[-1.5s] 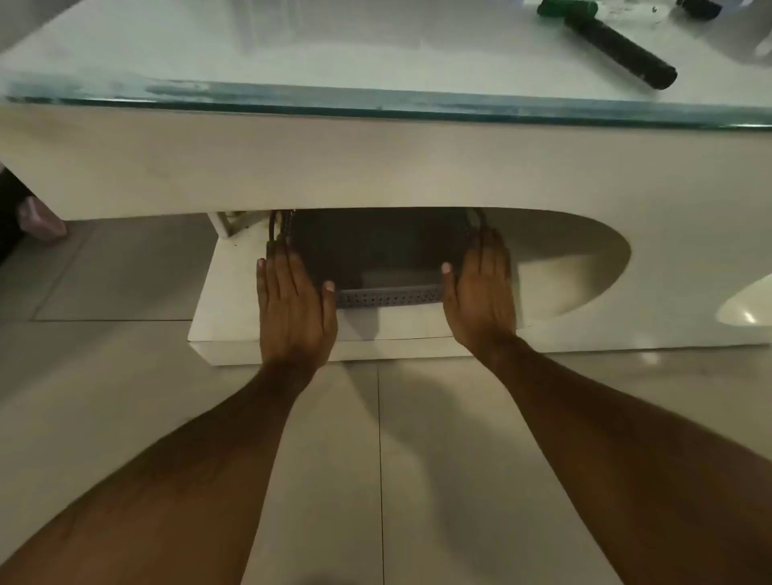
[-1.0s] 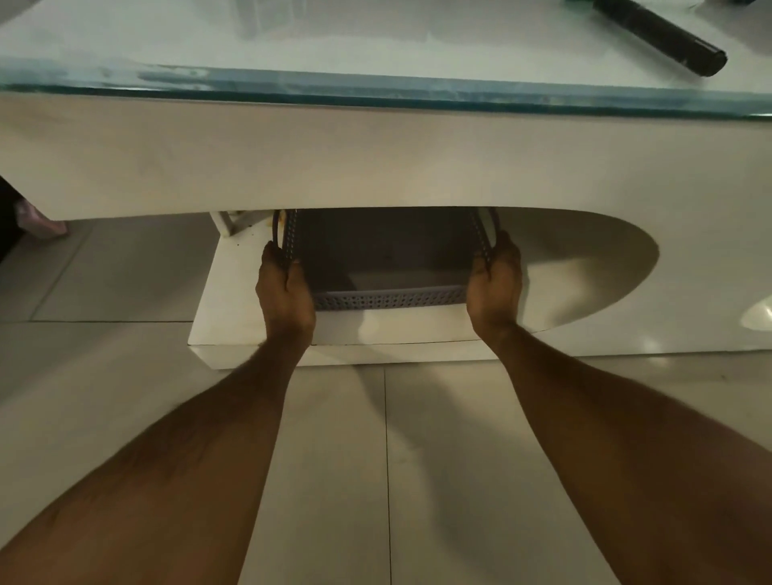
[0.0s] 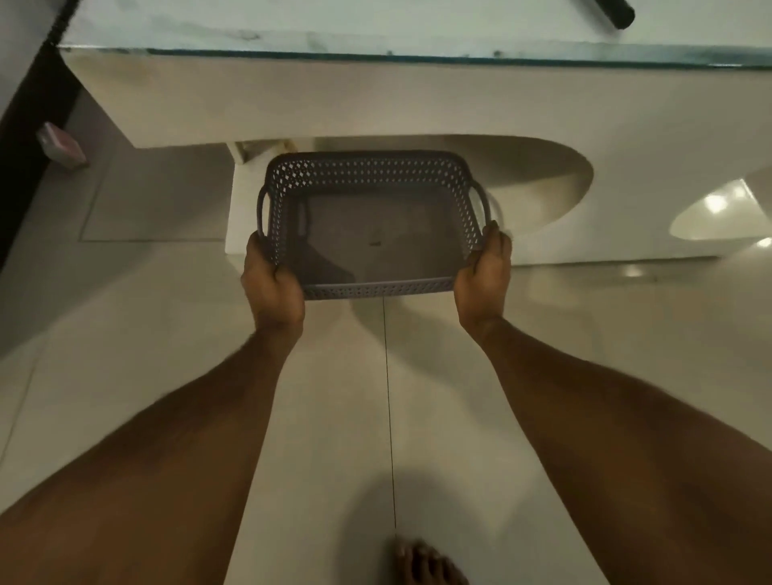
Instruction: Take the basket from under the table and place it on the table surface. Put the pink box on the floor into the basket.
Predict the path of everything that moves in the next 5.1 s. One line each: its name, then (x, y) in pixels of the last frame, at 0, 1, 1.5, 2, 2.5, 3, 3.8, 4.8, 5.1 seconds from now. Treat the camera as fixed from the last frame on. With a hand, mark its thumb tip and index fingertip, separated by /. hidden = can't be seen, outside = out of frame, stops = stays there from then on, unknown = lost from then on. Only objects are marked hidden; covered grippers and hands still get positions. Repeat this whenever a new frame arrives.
gray perforated plastic basket: (374, 227) outside outside outside outside outside stops
left hand: (281, 266)/(283, 239) outside outside outside outside outside outside unknown
right hand: (477, 257)/(488, 225) outside outside outside outside outside outside (54, 133)/(60, 130) (61, 129)/(61, 125)

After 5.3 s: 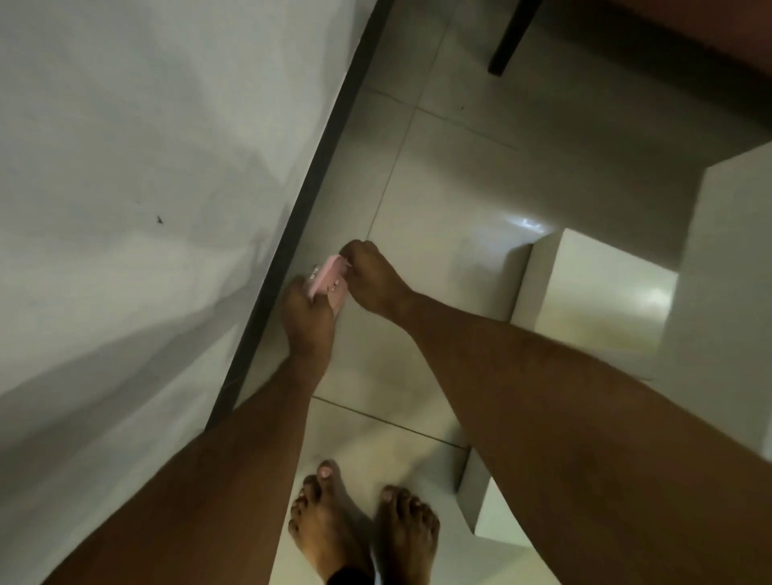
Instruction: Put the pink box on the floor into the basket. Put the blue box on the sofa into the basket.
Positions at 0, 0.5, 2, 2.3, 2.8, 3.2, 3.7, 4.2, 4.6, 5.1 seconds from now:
small pink lidded box: (328, 282) (404, 267) outside outside outside outside stops
left hand: (326, 288)/(318, 279) (378, 254)/(380, 255) outside outside outside outside unknown
right hand: (349, 271)/(345, 264) (463, 237)/(459, 231) outside outside outside outside unknown

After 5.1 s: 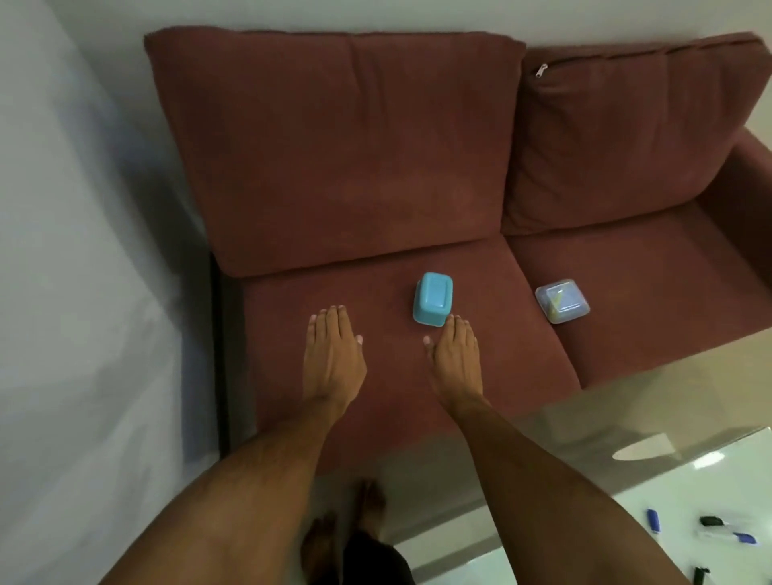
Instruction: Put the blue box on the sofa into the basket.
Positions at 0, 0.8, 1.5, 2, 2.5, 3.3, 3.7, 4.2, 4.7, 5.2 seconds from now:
blue box with pale lid: (433, 299) (434, 297) (434, 296) (432, 357) (549, 505) outside outside outside outside outside
left hand: (356, 338)/(335, 310) (420, 289)/(407, 295) (411, 276)/(424, 294) (424, 322)/(436, 354) (533, 469)/(536, 469) outside outside outside outside outside
right hand: (430, 339)/(453, 319) (445, 297)/(450, 300) (436, 297)/(450, 287) (438, 390)/(443, 346) (594, 522)/(596, 508) outside outside outside outside outside

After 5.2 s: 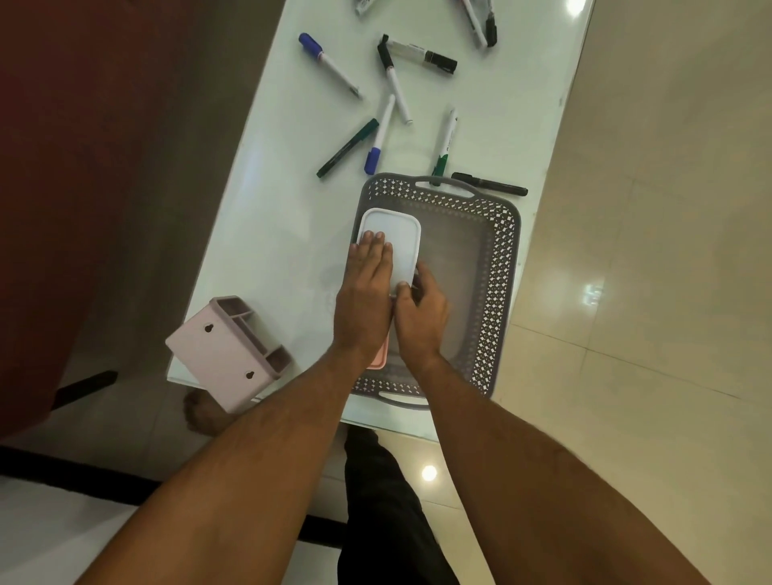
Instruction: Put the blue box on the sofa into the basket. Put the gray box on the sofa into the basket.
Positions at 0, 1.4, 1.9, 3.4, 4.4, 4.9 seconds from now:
clear box with gray lid: outside outside outside outside (316, 265) (396, 327)
left hand: (387, 277)/(379, 241) outside outside outside/(172, 1) (309, 305)/(267, 254) (395, 355)/(348, 337)
right hand: (403, 288)/(404, 259) outside outside outside (338, 228)/(334, 215) (420, 303)/(400, 280)

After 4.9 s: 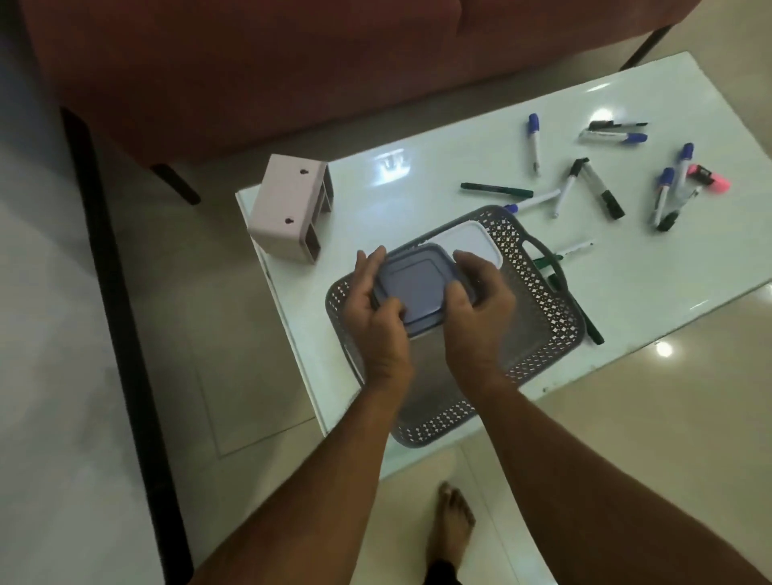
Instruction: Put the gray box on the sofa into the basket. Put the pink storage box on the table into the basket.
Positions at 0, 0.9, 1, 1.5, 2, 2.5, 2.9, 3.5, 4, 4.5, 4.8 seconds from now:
clear box with gray lid: (419, 287) (425, 363) (424, 364) (419, 368) stops
pink compartment storage box: (291, 207) (291, 207) (291, 207) (291, 207) (295, 199) (294, 200) (346, 195) (512, 301) (496, 317) stops
left hand: (395, 305)/(382, 253) (415, 390)/(395, 338) (413, 390)/(394, 338) (370, 315)/(327, 284) (301, 228)/(250, 229) (279, 215)/(246, 218) (281, 207)/(312, 197) (477, 290)/(511, 304) (466, 319)/(464, 307) (465, 320)/(459, 309) (462, 320)/(449, 308)
right hand: (454, 286)/(456, 259) (461, 373)/(444, 343) (461, 373)/(443, 345) (414, 276)/(401, 247) (321, 161)/(313, 170) (324, 161)/(314, 164) (384, 154)/(375, 136) (583, 258)/(574, 239) (554, 287)/(534, 280) (542, 284)/(525, 275) (540, 284)/(524, 274)

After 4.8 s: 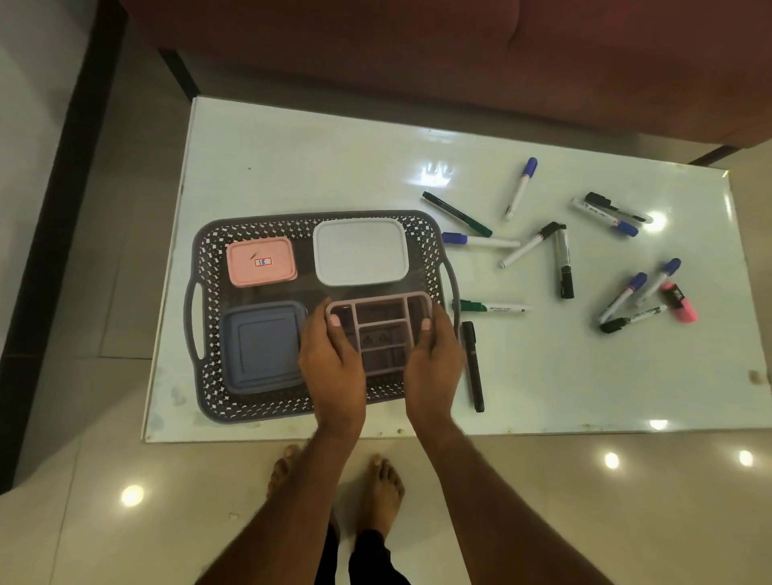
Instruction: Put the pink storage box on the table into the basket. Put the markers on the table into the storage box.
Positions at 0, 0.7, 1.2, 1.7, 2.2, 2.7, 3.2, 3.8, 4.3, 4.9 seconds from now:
all-black marker: (473, 367) (473, 367) (473, 367) (473, 367) (473, 337) (493, 301) (477, 249) (520, 222) (340, 254) (317, 317)
white marker with green cap: (493, 308) (493, 308) (493, 308) (493, 308) (496, 303) (549, 270) (581, 246) (598, 244) (509, 274) (438, 299)
white marker with blue cap: (481, 241) (481, 241) (481, 241) (481, 241) (481, 241) (481, 241) (479, 243) (435, 248) (366, 257) (326, 305)
white marker with black cap: (564, 263) (564, 263) (564, 263) (564, 263) (564, 263) (564, 263) (573, 248) (585, 227) (486, 260) (428, 288)
left hand: (329, 316)/(330, 300) (327, 316)/(321, 295) (326, 311)/(313, 293) (475, 286)/(463, 262) (486, 335)/(474, 315) (510, 301)/(489, 285) (491, 253)/(497, 234) (525, 229)/(513, 219) (376, 243)/(349, 229) (338, 314)/(323, 292)
right hand: (431, 319)/(425, 303) (430, 315)/(422, 298) (425, 310)/(417, 297) (520, 292)/(509, 282) (497, 307)/(495, 288) (544, 290)/(537, 266) (564, 262)/(572, 257) (572, 257)/(573, 243) (472, 270)/(482, 249) (415, 301)/(434, 273)

